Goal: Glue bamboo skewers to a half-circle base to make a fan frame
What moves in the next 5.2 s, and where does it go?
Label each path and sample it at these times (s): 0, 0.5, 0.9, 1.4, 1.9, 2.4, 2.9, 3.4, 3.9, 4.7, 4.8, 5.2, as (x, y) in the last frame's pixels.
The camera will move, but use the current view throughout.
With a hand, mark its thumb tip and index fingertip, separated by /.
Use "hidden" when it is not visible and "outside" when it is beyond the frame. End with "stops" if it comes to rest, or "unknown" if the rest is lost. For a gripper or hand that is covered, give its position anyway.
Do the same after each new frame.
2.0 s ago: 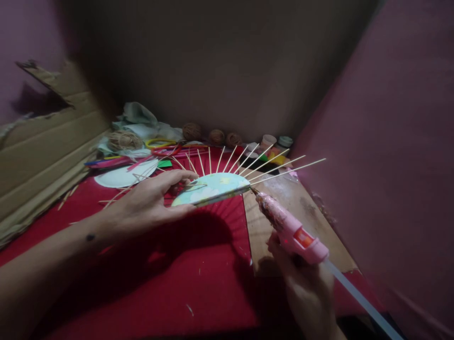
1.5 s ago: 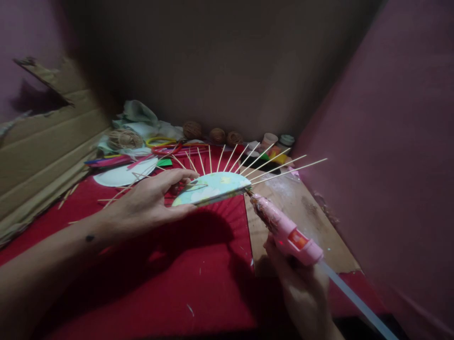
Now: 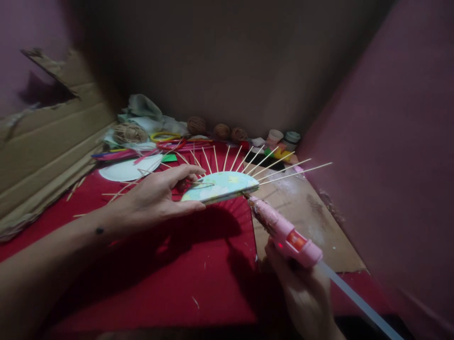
half-circle fan frame with skewers: (221, 185) (223, 190) (224, 190) (225, 190) (224, 191) (222, 192) (224, 192) (223, 193) stops
pink hot glue gun: (288, 235) (296, 237) (297, 238) (300, 241) (306, 244) (314, 245) (295, 244) (307, 244) (315, 241) (278, 250) (279, 250) (285, 248)
left hand: (204, 204)/(204, 177) (192, 214)/(210, 180) (193, 213)/(210, 179) (193, 210)/(209, 176) unknown
right hand: (268, 249)/(268, 224) (274, 247)/(267, 237) (277, 254)/(275, 244) unknown

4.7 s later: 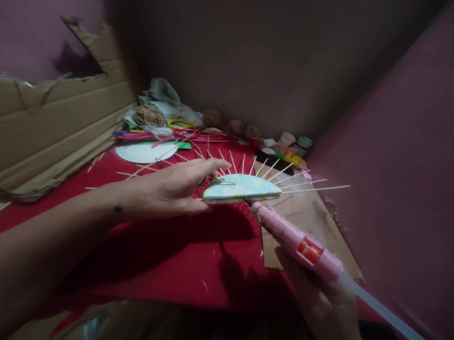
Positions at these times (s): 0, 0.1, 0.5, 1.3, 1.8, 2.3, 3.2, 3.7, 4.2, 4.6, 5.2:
pink hot glue gun: (298, 242) (298, 242) (306, 241) (309, 240) (311, 242) (287, 241) (294, 244) (278, 243) (278, 245) (277, 246) (264, 245)
left hand: (207, 205)/(230, 172) (209, 205)/(231, 171) (209, 206)/(231, 173) (209, 206)/(230, 174) (211, 207)/(231, 173) (213, 207)/(234, 174) (215, 209)/(234, 176) stops
right hand: (277, 246)/(265, 217) (279, 246)/(267, 217) (279, 244)/(273, 218) (286, 246)/(278, 216) (286, 250)/(282, 218) (265, 251)/(252, 218) (268, 248)/(258, 217) (257, 253)/(245, 222) (258, 251)/(245, 222) (256, 253)/(243, 223) (248, 252)/(230, 224)

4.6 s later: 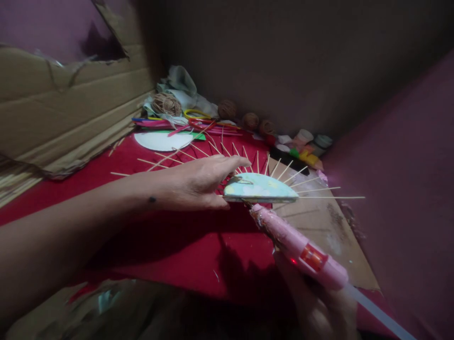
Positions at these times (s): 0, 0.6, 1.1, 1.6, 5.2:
pink hot glue gun: (301, 247) (287, 245) stops
right hand: (275, 251)/(265, 220) (267, 250)/(252, 220) (265, 249)/(254, 220) (268, 248)/(256, 222) (269, 257)/(262, 227)

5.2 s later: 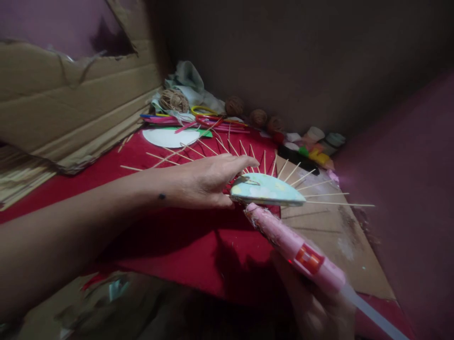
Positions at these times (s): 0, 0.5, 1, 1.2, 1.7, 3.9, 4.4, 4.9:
half-circle fan frame with skewers: (267, 189) (266, 188) (267, 186) (267, 183) (266, 183) (271, 188) (280, 191) (281, 190)
pink hot glue gun: (298, 249) (306, 250) (351, 256) (363, 258) (356, 228) (364, 244) stops
left hand: (236, 201)/(262, 174) (234, 201)/(263, 172) (235, 198)/(257, 164) (235, 196)/(256, 162) (237, 192)/(252, 162) unknown

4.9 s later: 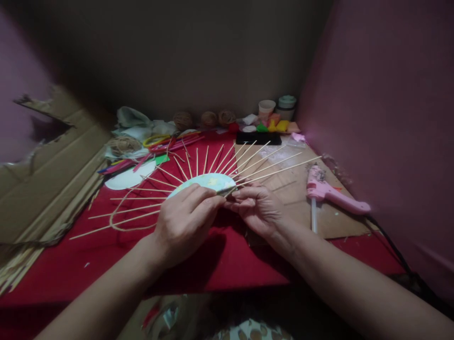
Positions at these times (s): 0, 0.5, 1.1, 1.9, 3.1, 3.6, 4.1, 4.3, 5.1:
left hand: (217, 206)/(225, 204) (213, 203)/(223, 199) (214, 202)/(222, 196) (198, 202)/(202, 197) (148, 206)/(151, 209) (158, 190)/(160, 195) (155, 181)/(162, 174) (183, 193)/(187, 189) (175, 210)/(181, 203)
right hand: (234, 197)/(234, 183) (230, 195)/(232, 180) (229, 195)/(233, 182) (230, 188)/(230, 177) (231, 186)/(232, 176) (231, 186)/(230, 176) (234, 185)/(235, 177) (237, 187)/(237, 176) (234, 182)/(243, 180)

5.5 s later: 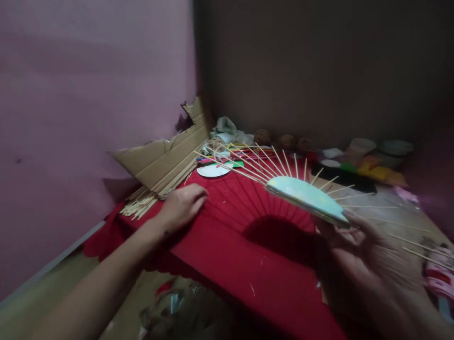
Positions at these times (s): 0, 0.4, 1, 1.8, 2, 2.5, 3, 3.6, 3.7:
half-circle fan frame with skewers: (305, 197) (299, 195) (292, 193) (291, 193) (288, 192) (291, 194) (289, 192) (286, 194) (286, 194)
short bamboo skewer: hidden hidden (210, 210) (294, 204) (292, 206) (294, 202) (291, 202) (282, 203) (282, 203)
right hand: (339, 210)/(338, 196) (330, 205)/(330, 196) (328, 204)/(332, 200) (312, 198)/(317, 199) (313, 198)/(316, 198) (312, 201)/(315, 200) (316, 198)/(319, 198) (313, 202)/(318, 202) (313, 203)/(318, 204)

